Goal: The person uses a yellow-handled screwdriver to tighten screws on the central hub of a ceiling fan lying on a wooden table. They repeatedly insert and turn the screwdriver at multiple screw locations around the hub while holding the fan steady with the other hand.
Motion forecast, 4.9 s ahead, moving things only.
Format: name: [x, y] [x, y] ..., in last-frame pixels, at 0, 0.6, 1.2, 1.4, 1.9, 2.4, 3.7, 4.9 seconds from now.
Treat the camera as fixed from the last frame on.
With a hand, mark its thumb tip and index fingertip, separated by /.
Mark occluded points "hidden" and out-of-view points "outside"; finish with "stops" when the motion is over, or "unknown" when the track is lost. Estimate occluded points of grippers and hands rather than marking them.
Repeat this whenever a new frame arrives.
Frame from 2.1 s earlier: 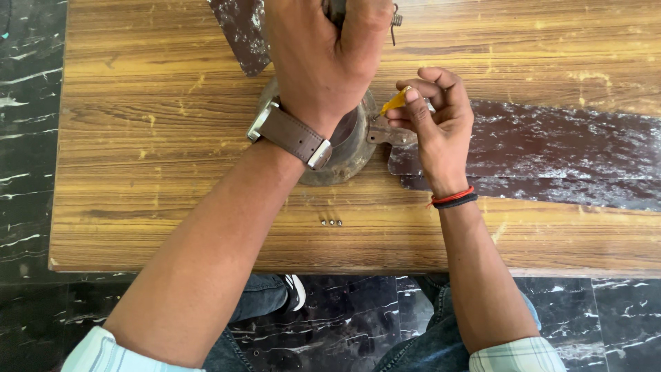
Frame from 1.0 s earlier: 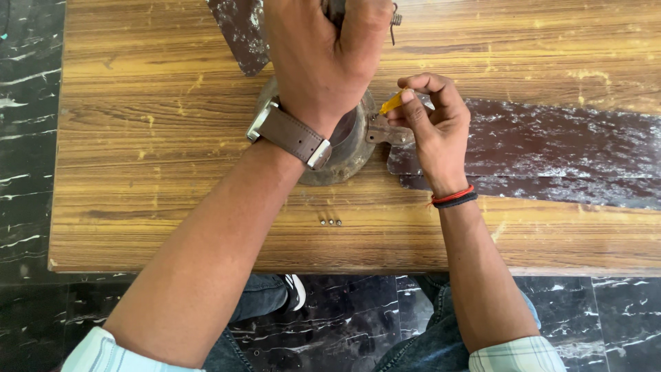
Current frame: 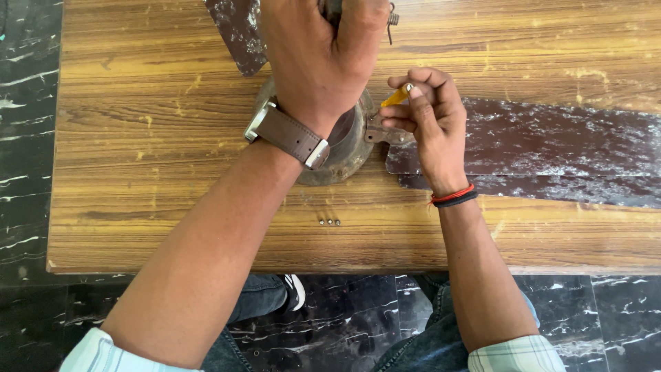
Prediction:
left hand: outside/[347, 27] outside/[349, 29] outside/[355, 27] outside/[355, 31] outside/[352, 27] outside/[355, 21] outside/[359, 19] outside/[359, 8]
right hand: [418, 89]/[413, 73] [406, 94]/[403, 75] [406, 94]/[403, 80] [401, 97]/[400, 83] [411, 90]/[407, 77] stops

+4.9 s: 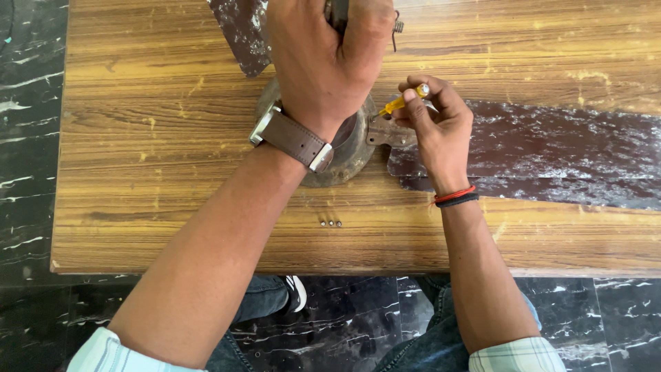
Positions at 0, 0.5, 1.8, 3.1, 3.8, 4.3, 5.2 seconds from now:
yellow-handled screwdriver: [399, 102] [419, 168] [403, 181] hidden hidden [402, 195] [401, 292]
brown ceiling fan with hub and downrod: [339, 141] [337, 142] [318, 156] [317, 153] [267, 110] [215, 160] [124, 250]
small metal screw: [374, 118] [373, 119] [377, 120] [378, 115] [385, 130] [391, 141] [385, 240]
left hand: outside/[359, 13] outside/[362, 11] [386, 7]/[363, 47] [382, 7]/[366, 47] outside/[378, 55] [395, 25]/[372, 64] [292, 223]/[286, 197]
right hand: [409, 93]/[410, 78] [419, 103]/[409, 97] [386, 120]/[389, 115] [394, 128]/[383, 111] [392, 125]/[388, 119] [391, 143]/[392, 136] [390, 243]/[382, 242]

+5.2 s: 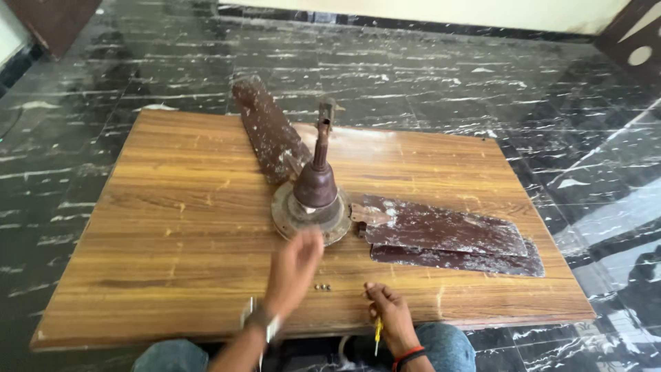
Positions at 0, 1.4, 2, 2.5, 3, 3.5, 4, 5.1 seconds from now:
yellow-handled screwdriver: [378, 330] [365, 331] [370, 327] [365, 300] [373, 319] [375, 319] [375, 319] [365, 321]
small metal screw: [367, 286] [342, 286] [351, 284] [342, 282] [356, 273] [361, 269] [361, 266] [345, 275]
left hand: [319, 247]/[315, 231] [336, 289]/[340, 286] [327, 282]/[329, 279] [335, 287]/[337, 276] [328, 282]/[332, 279] [314, 278]/[319, 275] [307, 279]/[313, 271] [330, 290]/[330, 280]
right hand: [370, 287]/[364, 289] [349, 287]/[343, 287] [354, 290]/[354, 277] [347, 289]/[355, 270] [362, 278]/[357, 273] [367, 276]/[361, 268] [368, 271]/[361, 265] [351, 279]/[346, 271]

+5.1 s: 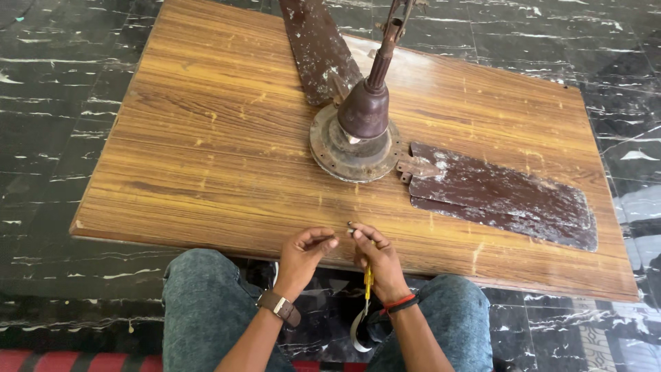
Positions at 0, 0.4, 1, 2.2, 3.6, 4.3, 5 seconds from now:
yellow-handled screwdriver: [368, 277] [363, 280] [362, 280] [363, 287] [395, 261] [394, 254] [394, 253]
small metal screw: [351, 230] [340, 238] [339, 240] [339, 242] hidden [343, 229] [343, 230]
left hand: [335, 243]/[335, 234] [338, 244]/[338, 236] [339, 246]/[336, 238] [336, 244]/[335, 238] [339, 233]/[337, 230] stops
right hand: [358, 234]/[352, 226] [347, 239]/[343, 232] [346, 245]/[342, 236] [346, 240]/[339, 247] [404, 220]/[392, 213] [405, 215]/[391, 207] [403, 215]/[392, 207]

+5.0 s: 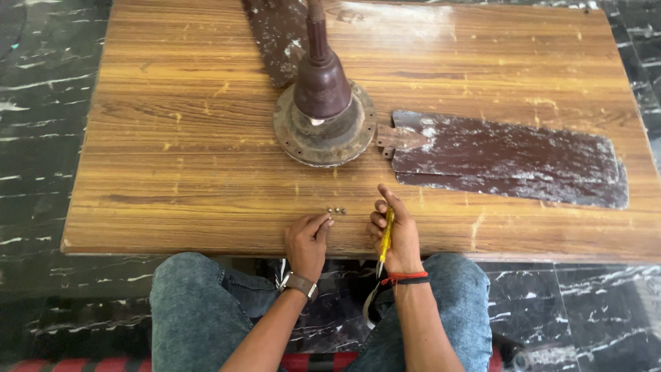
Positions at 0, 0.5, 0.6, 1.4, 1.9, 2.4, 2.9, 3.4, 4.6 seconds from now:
yellow-handled screwdriver: [386, 238] [392, 233] [390, 229] [364, 173] [344, 181] [347, 182] [375, 170] [376, 176] [383, 175]
brown ceiling fan with hub and downrod: [323, 103] [323, 103] [323, 103] [319, 106] [313, 109] [338, 113] [340, 112] [333, 116] [330, 119]
left hand: [332, 221]/[329, 216] [332, 233]/[328, 225] [332, 246]/[332, 240] [331, 249]/[332, 244] [315, 237]/[315, 231] [346, 17]/[340, 11] outside [382, 8]/outside [367, 47]/outside
right hand: [390, 195]/[381, 187] [404, 203]/[393, 191] [402, 202]/[392, 191] [372, 188]/[373, 175] [352, 195]/[354, 181] [361, 193]/[361, 180] [384, 183]/[387, 170] [378, 184]/[381, 173] [381, 182]/[386, 169]

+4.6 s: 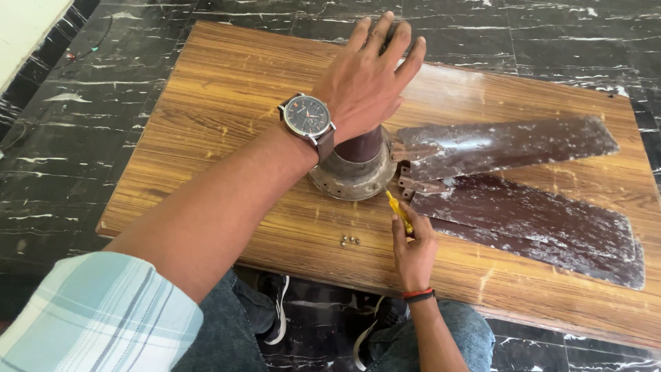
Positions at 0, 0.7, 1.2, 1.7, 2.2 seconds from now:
yellow-handled screwdriver: [398, 210] [388, 212] [389, 212] [418, 173] [414, 171]
left hand: [397, 94]/[418, 38] [435, 63]/[419, 53] [436, 48]/[407, 59] [440, 62]/[419, 58] [449, 71]/[424, 68]
right hand: [395, 217]/[401, 205] [389, 218]/[392, 209] [390, 218]/[393, 208] [420, 168]/[424, 167] [405, 169]/[419, 178]

